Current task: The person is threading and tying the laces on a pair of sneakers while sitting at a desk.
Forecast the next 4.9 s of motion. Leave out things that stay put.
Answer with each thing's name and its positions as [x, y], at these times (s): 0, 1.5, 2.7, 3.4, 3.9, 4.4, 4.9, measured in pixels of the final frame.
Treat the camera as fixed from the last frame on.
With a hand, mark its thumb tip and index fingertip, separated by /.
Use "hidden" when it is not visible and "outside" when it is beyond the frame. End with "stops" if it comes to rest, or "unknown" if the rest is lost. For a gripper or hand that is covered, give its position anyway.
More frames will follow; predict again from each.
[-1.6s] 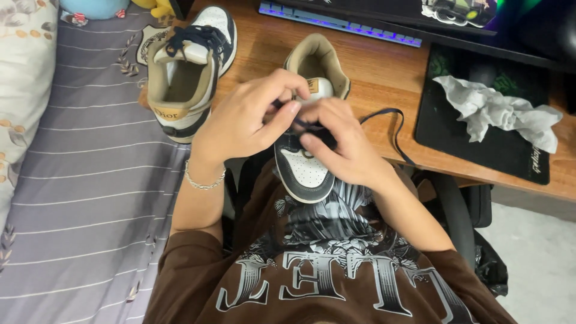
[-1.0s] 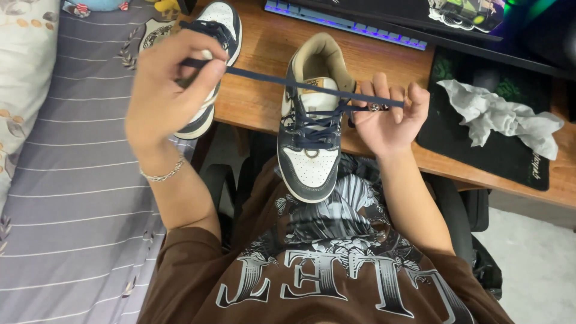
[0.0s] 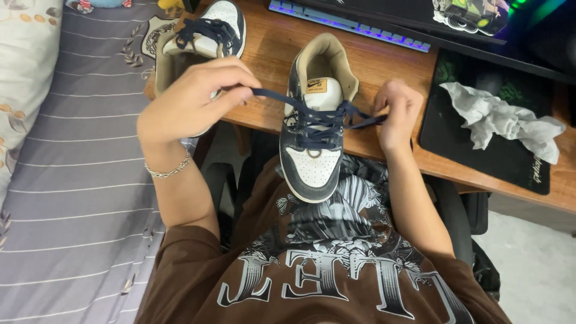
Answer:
navy shoelace: [324, 114] [307, 127] [308, 123] [309, 118] stops
left hand: [249, 90]/[260, 94] [284, 102]/[294, 109] [293, 99]/[303, 101] [299, 101]/[311, 83] [302, 99]/[311, 90] [300, 101]/[309, 97] [297, 102]/[309, 96]
right hand: [385, 88]/[377, 117] [312, 114]/[305, 104] [314, 103]/[306, 101] [306, 101]/[305, 102] [306, 101]/[307, 102] [314, 103]/[317, 106] [311, 103]/[314, 106]

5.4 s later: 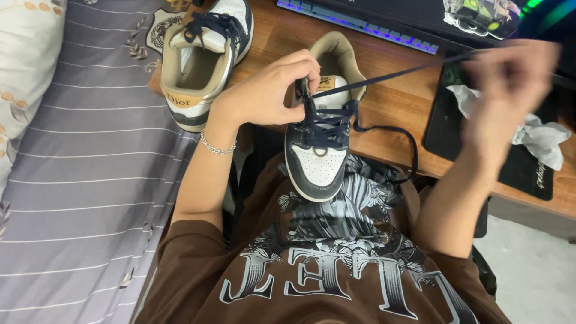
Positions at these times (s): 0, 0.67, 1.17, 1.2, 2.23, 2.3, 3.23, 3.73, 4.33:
navy shoelace: [328, 110] [331, 106] [335, 106] [335, 106] [332, 108] [332, 109] [331, 111] [363, 138] [362, 130]
left hand: [300, 106]/[309, 97] [314, 107]/[317, 99] [322, 107]/[321, 102] [324, 106]/[322, 102] [244, 51]/[253, 59] [239, 46]/[247, 54] [381, 184]/[390, 189] [353, 140]/[348, 131] [361, 114]/[362, 112]
right hand: [480, 50]/[482, 68] outside/[569, 109] outside outside [408, 108]/[413, 126] [412, 106]/[422, 130] [360, 151]/[355, 134] [392, 129]/[360, 128] [372, 177]/[337, 162]

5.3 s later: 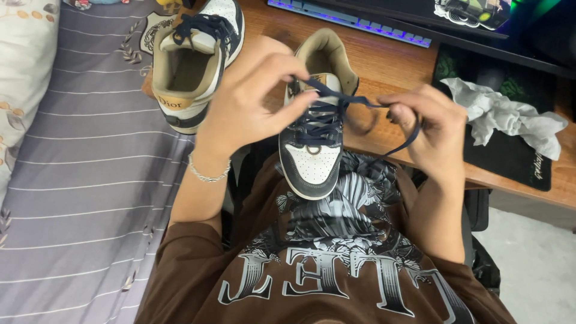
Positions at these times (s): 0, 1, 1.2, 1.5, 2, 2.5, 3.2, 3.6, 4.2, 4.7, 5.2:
navy shoelace: [340, 101] [327, 114] [328, 114] [333, 106] [326, 107] [332, 104] [335, 113] [333, 110] [338, 109] [347, 125] [334, 115]
left hand: [316, 92]/[303, 78] [302, 115]/[315, 103] [308, 111]/[313, 105] [308, 99]/[311, 97] [295, 84]/[299, 94] [331, 91]/[343, 90] [339, 78]/[351, 66] [328, 76]/[343, 78] [338, 100]/[335, 105] [348, 123]/[341, 126] [347, 93]/[345, 87]
right hand: [394, 105]/[383, 99] [346, 123]/[350, 121] [353, 122]/[353, 121] [371, 110]/[371, 122] [367, 117]/[365, 130] [391, 98]/[375, 116] [359, 96]/[354, 80] [353, 94]/[354, 82] [353, 91]/[353, 76] [353, 95]/[359, 93] [345, 100]/[340, 102]

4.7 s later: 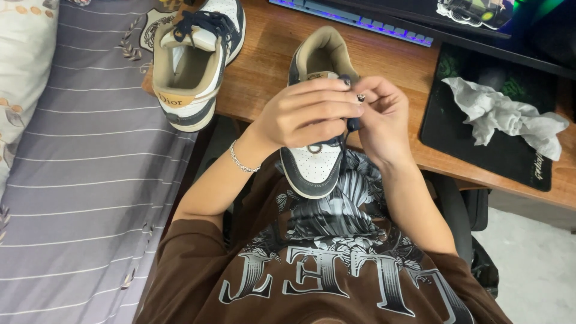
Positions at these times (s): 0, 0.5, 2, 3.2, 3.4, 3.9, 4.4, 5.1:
navy shoelace: [349, 124] [336, 113] [336, 108] [338, 113] [336, 105] [335, 101] [335, 95] [335, 101]
left hand: [351, 121]/[343, 125] [350, 92]/[348, 85] [347, 98]/[342, 81] [333, 93]/[333, 87] [334, 98]/[328, 88] [329, 91]/[321, 84] [294, 63]/[274, 58] [302, 74]/[290, 65]
right hand: [355, 93]/[361, 92] [347, 98]/[342, 101] [358, 93]/[349, 89] [334, 104]/[332, 103] [347, 97]/[344, 93] [354, 93]/[351, 88] [368, 85]/[367, 99] [392, 85]/[395, 111]

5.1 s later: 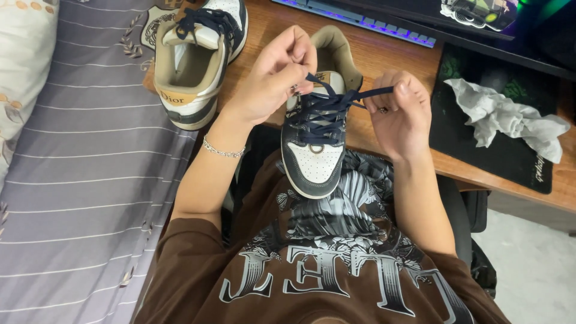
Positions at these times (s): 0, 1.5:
left hand: [306, 72]/[294, 62] [308, 88]/[286, 79]

